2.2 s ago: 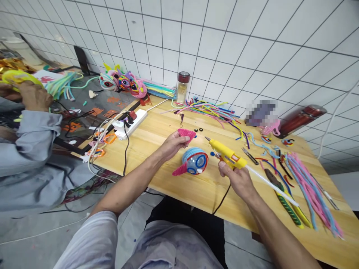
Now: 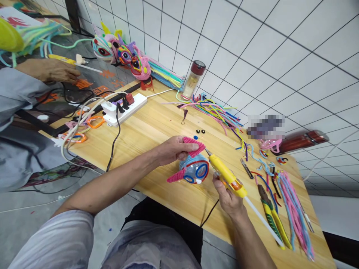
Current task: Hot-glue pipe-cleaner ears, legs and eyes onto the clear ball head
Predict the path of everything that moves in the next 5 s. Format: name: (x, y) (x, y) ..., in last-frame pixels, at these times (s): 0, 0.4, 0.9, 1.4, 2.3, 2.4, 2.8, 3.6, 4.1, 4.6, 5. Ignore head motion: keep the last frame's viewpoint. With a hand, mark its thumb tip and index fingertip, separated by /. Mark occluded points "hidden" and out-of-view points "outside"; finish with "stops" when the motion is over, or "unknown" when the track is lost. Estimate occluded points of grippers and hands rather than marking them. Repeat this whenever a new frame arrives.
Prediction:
yellow hot glue gun: (227, 175) (227, 175) (227, 176) (224, 178) (217, 180) (217, 180) (218, 180) (262, 172) (249, 167) (154, 119) (153, 120)
pink pipe-cleaner ear: (195, 146) (195, 146) (195, 146) (195, 146) (194, 145) (194, 145) (194, 145) (191, 142) (160, 111) (38, 144) (107, 153)
left hand: (204, 146)/(190, 154) (204, 146)/(189, 154) (204, 146)/(189, 154) (203, 146)/(190, 153) (203, 146)/(191, 152) (203, 146)/(191, 152) (203, 145)/(191, 152) (201, 142)/(194, 146) (171, 107)/(162, 114) (26, 144)/(65, 145) (111, 156)/(118, 155)
right hand: (214, 179)/(212, 179) (213, 179)/(210, 179) (213, 179)/(211, 180) (212, 181)/(210, 183) (208, 184)/(208, 188) (208, 184)/(208, 189) (208, 184)/(207, 188) (247, 181)/(245, 170) (232, 187)/(223, 162) (154, 129)/(159, 122) (167, 118)/(167, 112)

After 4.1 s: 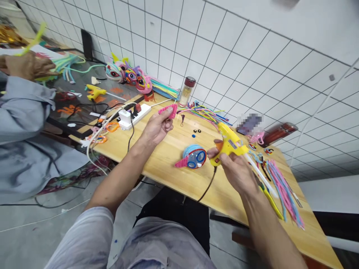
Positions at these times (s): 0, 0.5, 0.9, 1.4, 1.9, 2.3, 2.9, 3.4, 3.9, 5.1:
yellow hot glue gun: (231, 140) (159, 123) stops
pink pipe-cleaner ear: (169, 111) (107, 128) (136, 140) (202, 142) (219, 142) (224, 144) (224, 144) (228, 144) (228, 142) (234, 151)
clear ball head with blue eye rings: (195, 157) (195, 157) (195, 157) (195, 157) (195, 157) (196, 157) (209, 154) (208, 153) (210, 151) (212, 156)
left hand: (177, 107)/(170, 113) (110, 124)/(115, 132) (142, 139)/(141, 143) (209, 150)/(198, 150) (182, 167)/(172, 142) (187, 168)/(182, 148) (208, 160)/(200, 144) (211, 164)/(203, 144) (212, 162)/(207, 143) (210, 164)/(205, 147)
right hand: (221, 153)/(215, 142) (160, 130)/(163, 125) (171, 119)/(170, 115) (204, 147)/(200, 139) (220, 147)/(219, 144) (222, 148)/(222, 146) (223, 146)/(222, 145) (227, 146)/(226, 143) (228, 146)/(228, 142) (235, 149)/(232, 143)

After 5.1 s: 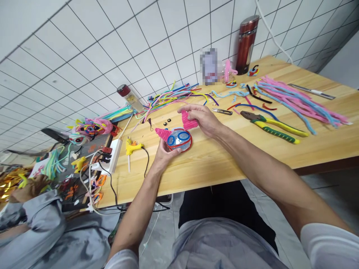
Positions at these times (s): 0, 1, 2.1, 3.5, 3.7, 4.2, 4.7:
pink pipe-cleaner ear: (188, 120) (182, 122) (183, 121) (180, 125) stops
right hand: (187, 118)/(180, 114) (182, 116)/(185, 115) (181, 122)/(183, 118) (181, 129)/(182, 127) stops

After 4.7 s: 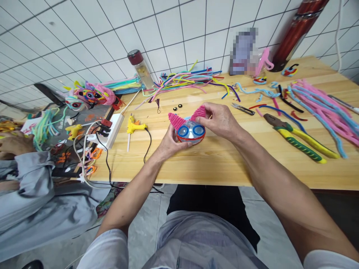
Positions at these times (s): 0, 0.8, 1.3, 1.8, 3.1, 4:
right hand: (198, 119)/(199, 120) (201, 120)/(198, 120) (202, 120)/(201, 120) (200, 121)/(198, 122) (201, 124)/(193, 123) (199, 124)/(192, 125)

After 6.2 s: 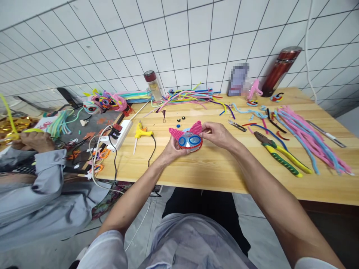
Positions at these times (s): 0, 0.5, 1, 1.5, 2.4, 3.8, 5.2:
pink pipe-cleaner ear: (196, 128) (197, 128) (196, 131) (194, 132) (193, 134) stops
left hand: (192, 152)/(185, 133) (191, 151)/(189, 130) (176, 141)/(172, 126) (185, 134)/(187, 130) (185, 137)/(188, 135) (186, 138)/(188, 139) (186, 139)/(189, 139)
right hand: (197, 134)/(198, 134) (199, 132)/(200, 132) (197, 135)/(197, 135) (198, 136)/(198, 138) stops

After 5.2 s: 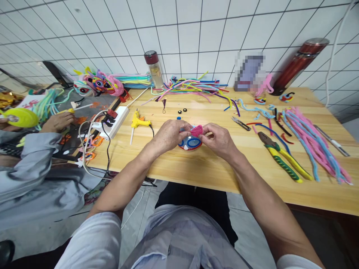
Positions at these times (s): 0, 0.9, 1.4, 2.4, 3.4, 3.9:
pink pipe-cleaner ear: (197, 131) (197, 131) (198, 130) (196, 130) (198, 125) (204, 116)
clear ball head with blue eye rings: (190, 140) (190, 140) (190, 141) (190, 140) (188, 136) (192, 128)
left hand: (188, 134)/(191, 134) (187, 133)/(191, 134) (188, 133)/(190, 135) (189, 132)/(192, 131) (186, 146)/(183, 131) (195, 139)/(190, 119)
right hand: (199, 135)/(201, 137) (199, 136)/(201, 137) (193, 134)/(199, 136) (199, 136)/(201, 136) (194, 143)/(197, 125) (201, 130)/(202, 117)

